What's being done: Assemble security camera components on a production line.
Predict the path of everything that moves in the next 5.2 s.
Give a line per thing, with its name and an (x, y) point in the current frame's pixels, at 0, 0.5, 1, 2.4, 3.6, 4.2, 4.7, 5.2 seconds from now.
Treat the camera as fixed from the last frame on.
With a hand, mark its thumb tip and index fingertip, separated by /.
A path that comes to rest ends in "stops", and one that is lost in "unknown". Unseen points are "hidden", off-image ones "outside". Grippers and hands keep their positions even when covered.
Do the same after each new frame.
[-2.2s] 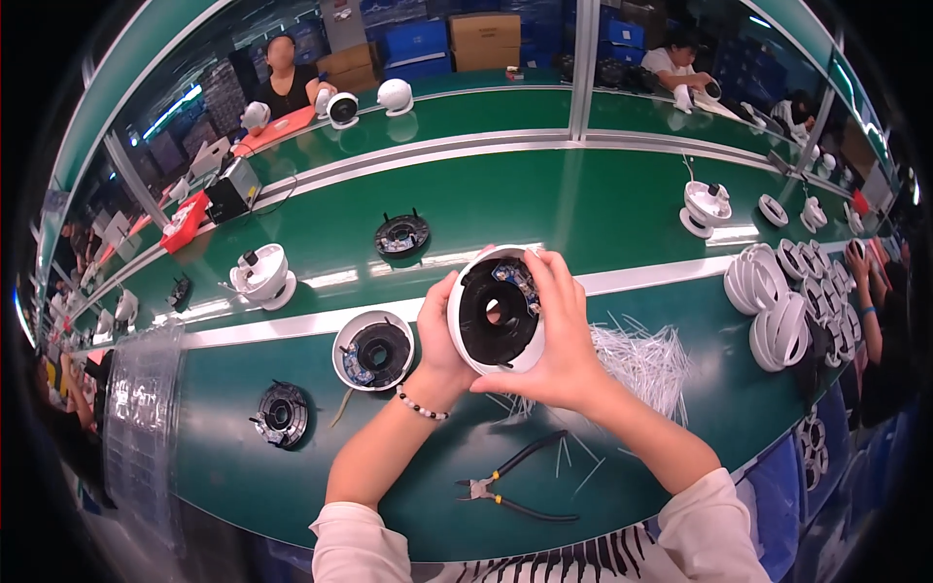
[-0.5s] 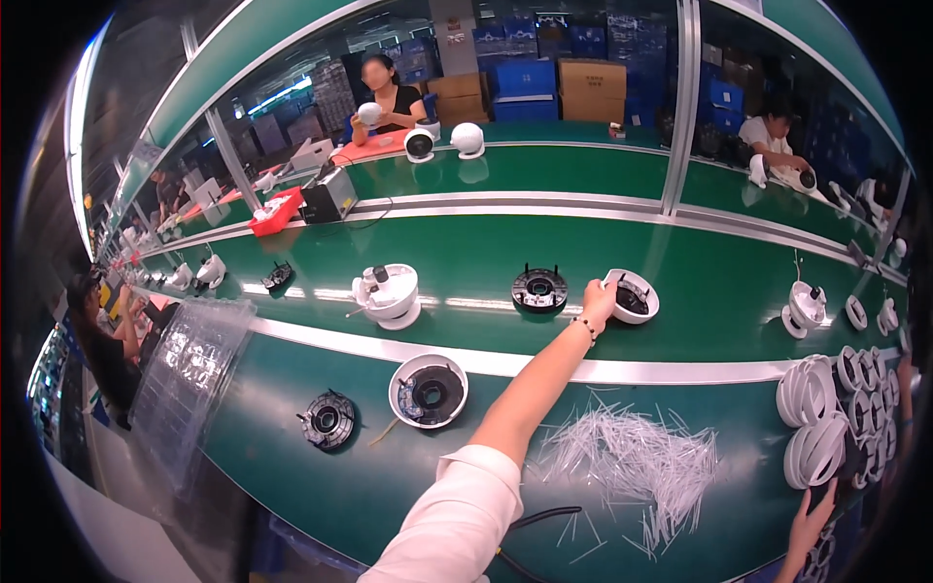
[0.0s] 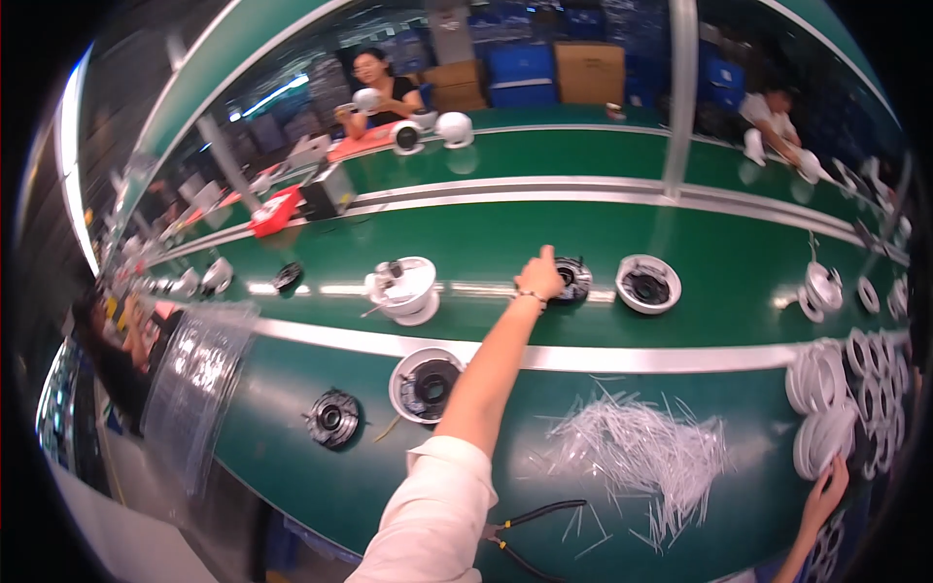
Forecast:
black disc with circuit board: (566, 280) (557, 253) (563, 315) (608, 370) (590, 378) (443, 298) (457, 274) (457, 274)
white plastic housing ring: (830, 440) (838, 427) (811, 470) (633, 368) (590, 375) (444, 301) (456, 274) (456, 274)
black and yellow cutting pliers: (516, 535) (516, 535) (516, 535) (516, 535) (516, 535) (516, 535) (612, 477) (705, 393)
left hand: (557, 277)/(546, 251) (542, 245)/(550, 232) (544, 312)/(551, 287) (589, 439)/(619, 363) (567, 394)/(603, 351) (419, 283)/(413, 281) (420, 251)/(388, 238) (614, 305)/(618, 288)
right hand: (830, 470)/(839, 456) (830, 436)/(834, 434) (804, 470)/(804, 475) (609, 412)/(677, 335) (547, 428)/(651, 339) (543, 569)/(533, 502) (539, 550)/(527, 508) (681, 448)/(705, 390)

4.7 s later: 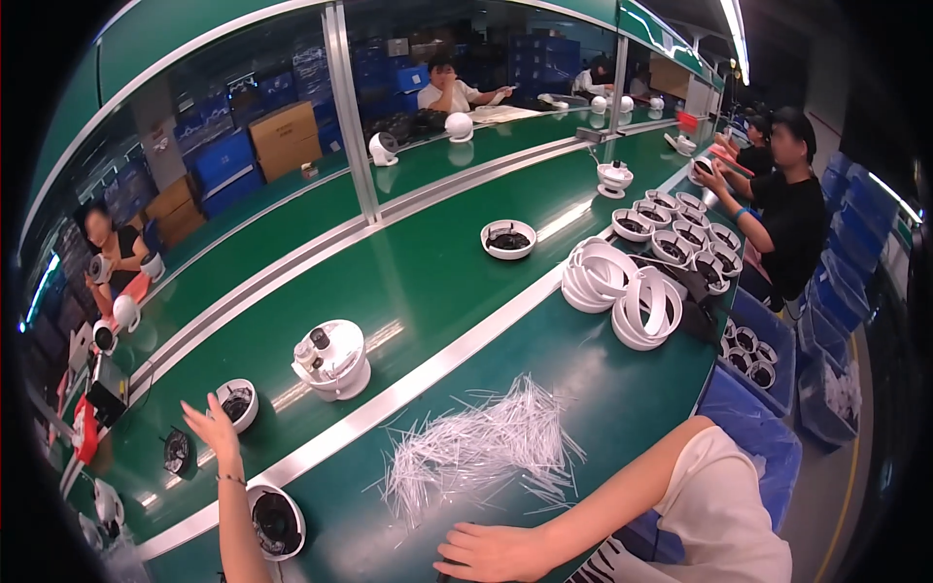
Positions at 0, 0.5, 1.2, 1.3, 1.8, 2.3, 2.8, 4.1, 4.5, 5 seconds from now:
black and yellow cutting pliers: (479, 500) (510, 370) (455, 351) (445, 352) (447, 339) (460, 328) (480, 313) (458, 580) stops
black disc with circuit board: (176, 450) (176, 450) (176, 450) (176, 450) (176, 450) (176, 450) (176, 450) (238, 375) (288, 421) (321, 404)
white plastic housing ring: (649, 305) (649, 305) (649, 305) (649, 305) (649, 305) (649, 305) (649, 305) (660, 307) (624, 312) (634, 414)
left hand: (209, 394)/(180, 396) (389, 344)/(384, 328) (386, 326)/(382, 324) (389, 324)/(380, 325) (409, 311)/(398, 315) (425, 298)/(414, 303) (445, 275)/(436, 280) (225, 376)/(216, 364) (280, 428)/(274, 405) (319, 405)/(320, 381)
right hand: (500, 577)/(452, 557) (526, 428)/(511, 366) (490, 389)/(479, 336) (481, 389)/(469, 332) (478, 370)/(468, 328) (488, 360)/(488, 315) (503, 342)/(500, 308) (640, 300)/(655, 295) (610, 342)/(630, 350) (609, 412)/(631, 365)

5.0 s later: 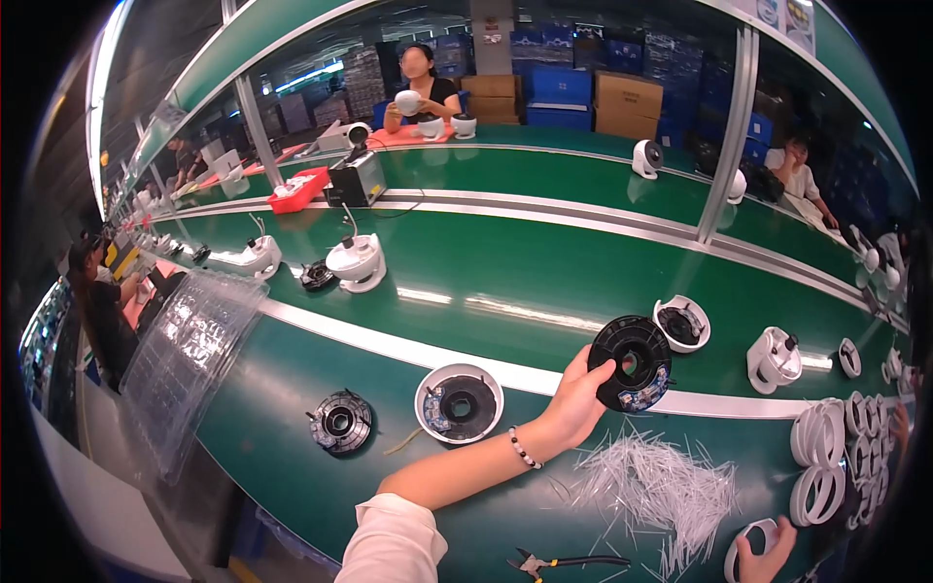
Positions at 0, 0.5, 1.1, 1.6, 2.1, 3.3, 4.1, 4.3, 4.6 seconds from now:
black disc with circuit board: (630, 363) (613, 355) (664, 408) (669, 411) (657, 421) (670, 414) (647, 424) (645, 363) (608, 313)
white plastic housing ring: (754, 552) (750, 556) (682, 417) (655, 413) (651, 420) (659, 416) (653, 423) (650, 359) (608, 312)
left hand: (612, 359)/(621, 340) (607, 354)/(614, 331) (628, 459)/(648, 390) (610, 364)/(649, 380) (604, 375)/(657, 381) (624, 419)/(646, 366) (632, 378)/(639, 395) (624, 348)/(622, 347) (593, 303)/(593, 303)
right hand: (743, 537)/(782, 516) (737, 561)/(783, 522) (658, 439)/(705, 380) (609, 468)/(693, 379) (600, 476)/(692, 380) (590, 457)/(695, 387) (672, 454)/(676, 432) (592, 571)/(591, 529) outside/(569, 541)

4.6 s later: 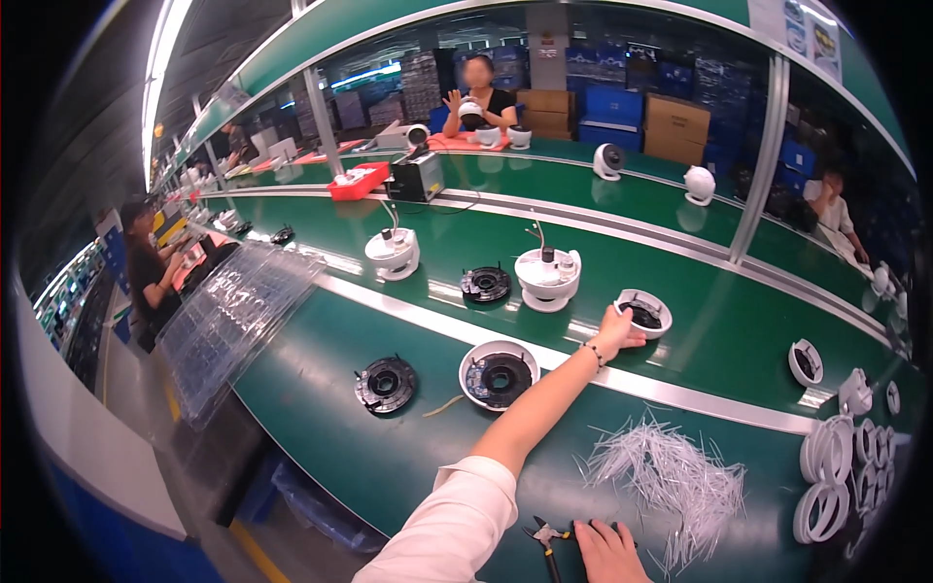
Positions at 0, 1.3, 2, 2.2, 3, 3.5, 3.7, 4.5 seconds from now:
black and yellow cutting pliers: (555, 544) (675, 255) (615, 264) (621, 264) (712, 275) (542, 527) (504, 536) (521, 537)
black disc with circuit board: (641, 313) (671, 293) stops
white plastic housing ring: (641, 313) (671, 292) stops
black disc with circuit board: (485, 284) (485, 284) (485, 284) (485, 284) (485, 284) (570, 318) (585, 301) (602, 366)
left hand: (628, 307)/(628, 308) (534, 280)/(533, 263) (572, 276)/(565, 275) (577, 271)/(572, 271) (590, 311)/(591, 287) (572, 316)/(569, 298) (576, 299)/(580, 296) (593, 400)/(611, 371)
right hand: outside/(585, 526) (702, 279)/(696, 246) (646, 269)/(631, 254) (651, 270)/(636, 253) (729, 303)/(722, 268) (573, 550)/(570, 513) (523, 560)/(526, 523) (546, 574)/(536, 534)

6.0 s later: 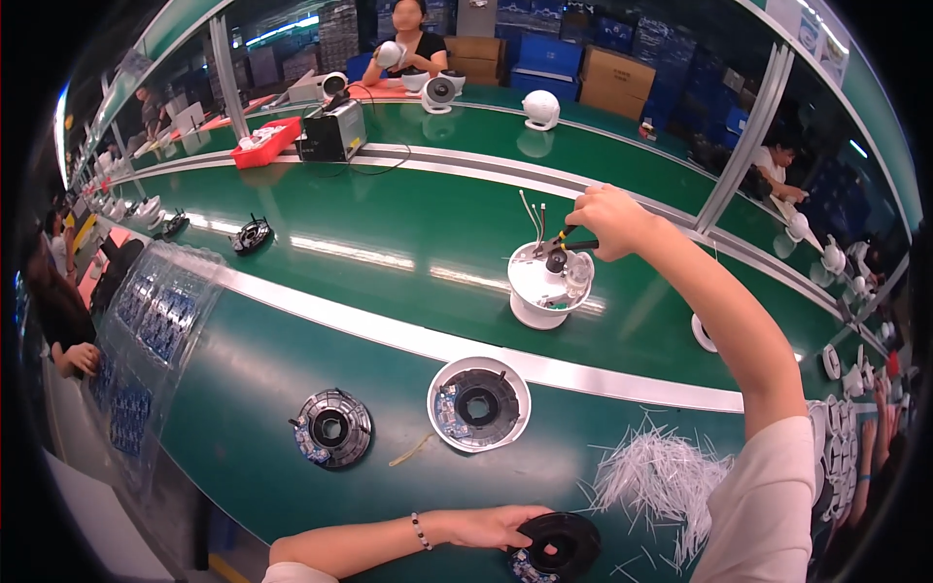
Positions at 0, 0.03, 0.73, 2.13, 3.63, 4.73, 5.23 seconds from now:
black and yellow cutting pliers: (564, 240) (564, 241) (589, 242) (713, 494) (557, 572) stops
black disc with circuit board: (554, 548) (554, 548) (554, 549) (528, 469) (667, 393) (665, 432) (660, 407)
white plastic housing ring: (815, 484) (815, 484) (815, 484) (815, 484) (800, 484) (829, 492) (739, 460)
left hand: (531, 545)/(561, 524) (530, 546)/(561, 525) (529, 547)/(560, 527) (511, 494)/(519, 432) (617, 386)/(640, 364) (637, 420)/(650, 408) (645, 430)/(645, 403)
right hand: (598, 247)/(578, 229) (598, 248)/(578, 230) (633, 244)/(605, 231) (705, 520)/(728, 491) (786, 489)/(791, 489) (835, 474)/(838, 472) (713, 474)/(718, 471)

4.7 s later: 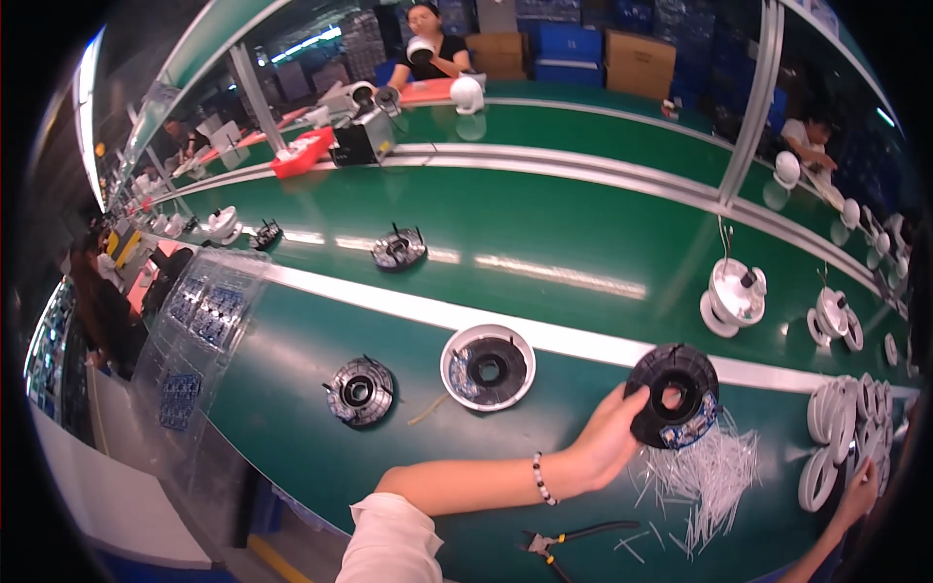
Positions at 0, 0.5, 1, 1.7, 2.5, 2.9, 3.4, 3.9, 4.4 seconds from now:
black disc with circuit board: (672, 396) (664, 369) (659, 361) (631, 334) (620, 368) (618, 367) (628, 369) (622, 355) (666, 397)
white plastic housing ring: (860, 481) (759, 435) (758, 434) (693, 350) (639, 365) (635, 369) (641, 369) (633, 355) (678, 394)
left hand: (645, 384)/(662, 374) (655, 395)/(657, 369) (649, 389)/(652, 362) (649, 372)/(638, 324) (606, 323)/(646, 332) (598, 323)/(644, 329) (602, 321)/(660, 330) (611, 362)/(650, 329) (658, 344)/(673, 362)
right hand: (868, 461)/(872, 459) (741, 455)/(746, 451) (739, 454)/(798, 409) (680, 401)/(738, 317) (619, 414)/(694, 323) (612, 427)/(689, 333) (614, 420)/(697, 328) (604, 409)/(704, 317) (692, 446)/(688, 431)

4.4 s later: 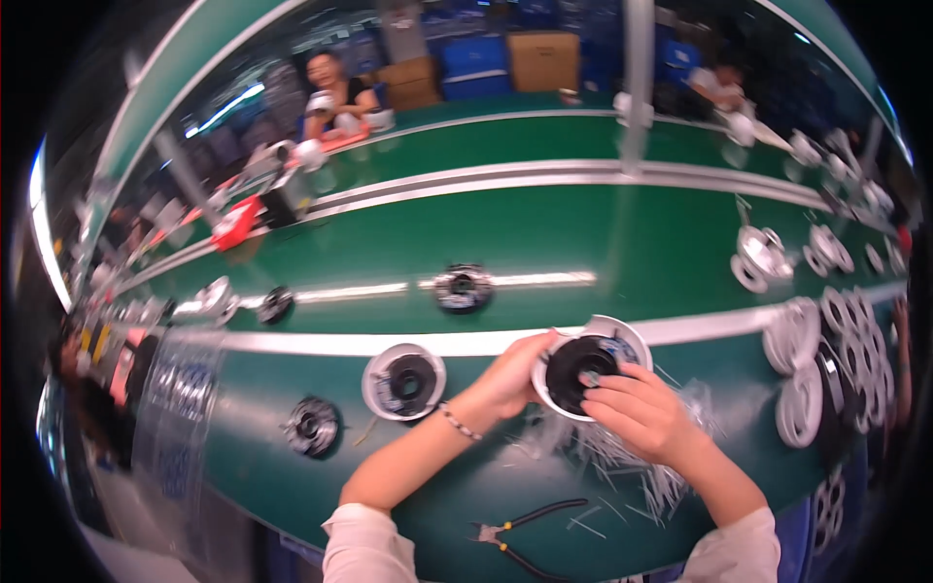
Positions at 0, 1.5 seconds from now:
black disc with circuit board: (586, 375) (637, 267)
white plastic housing ring: (592, 369) (637, 267)
black disc with circuit board: (462, 289) (512, 280)
white plastic housing ring: (800, 405) (735, 415)
left hand: (549, 327)/(575, 340) (503, 267)/(494, 254)
right hand: (605, 418)/(591, 405) (702, 447)/(717, 432)

